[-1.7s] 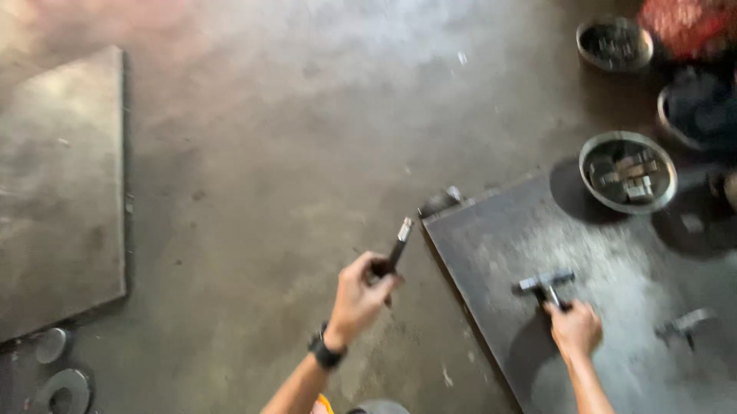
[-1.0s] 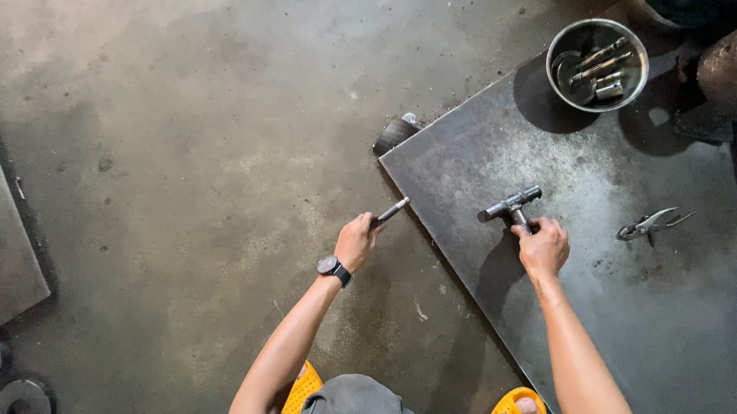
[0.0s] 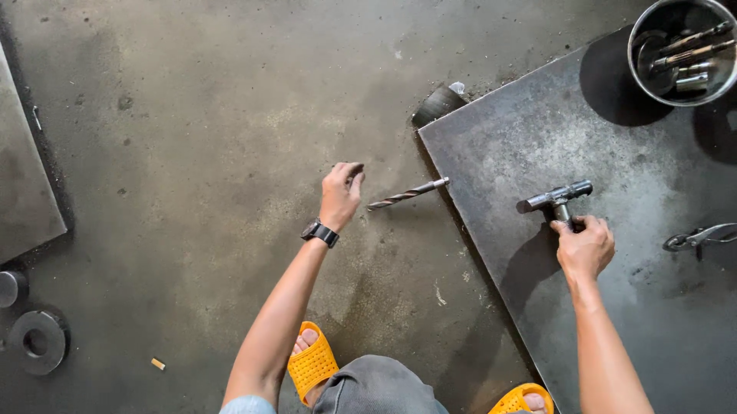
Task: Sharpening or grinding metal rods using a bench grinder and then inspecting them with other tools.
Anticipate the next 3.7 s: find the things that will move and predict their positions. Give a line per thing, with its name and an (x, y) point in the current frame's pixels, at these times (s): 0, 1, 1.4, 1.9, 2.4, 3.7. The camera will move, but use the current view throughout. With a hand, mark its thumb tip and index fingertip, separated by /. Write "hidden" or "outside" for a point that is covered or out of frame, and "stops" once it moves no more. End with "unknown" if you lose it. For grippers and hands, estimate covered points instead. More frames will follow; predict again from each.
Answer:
dark drill bit with a silver end: (408, 194) (415, 194) (412, 197) (413, 194) (426, 183) hidden
steel hammer: (562, 213) (531, 215) (447, 207) (479, 195) (548, 228) outside
left hand: (361, 173)/(360, 165) (411, 203)/(412, 190) (411, 204)/(409, 194) (410, 205)/(408, 197) (417, 195)/(422, 190) unknown
right hand: (554, 225)/(573, 224) (512, 218)/(523, 205) (442, 218)/(447, 187) (471, 204)/(479, 185) (541, 238)/(554, 222) unknown

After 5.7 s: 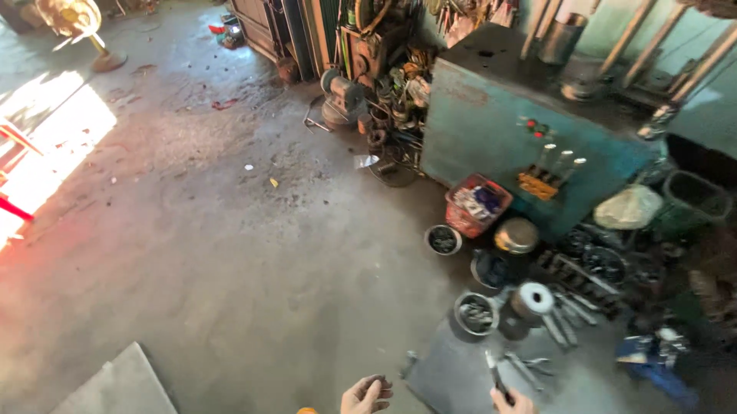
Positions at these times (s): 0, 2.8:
left hand: (378, 380)/(384, 376) (379, 236)/(376, 242)

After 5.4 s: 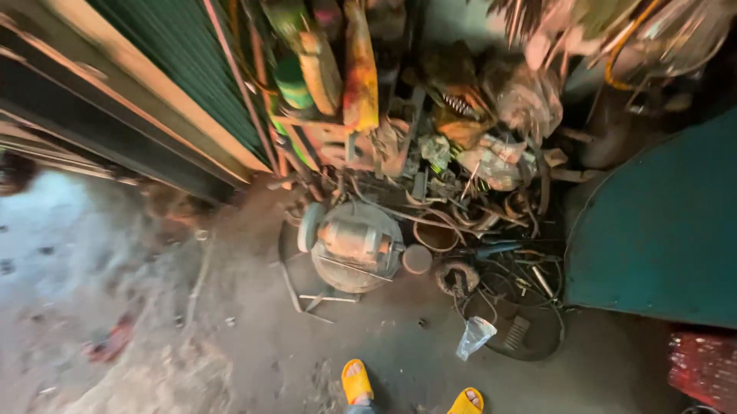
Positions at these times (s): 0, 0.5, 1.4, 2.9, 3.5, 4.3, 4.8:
dark drill bit with a silver end: hidden (472, 247) (487, 242) (438, 281) (436, 280) (432, 279) (430, 277)
left hand: (385, 409)/(382, 399) (429, 334)/(428, 321) (371, 266)/(366, 266) (435, 285)/(438, 281) (433, 282)/(435, 281) stops
right hand: (434, 405)/(439, 394) (477, 257)/(477, 256) (491, 248)/(497, 248) (440, 287)/(440, 278) stops

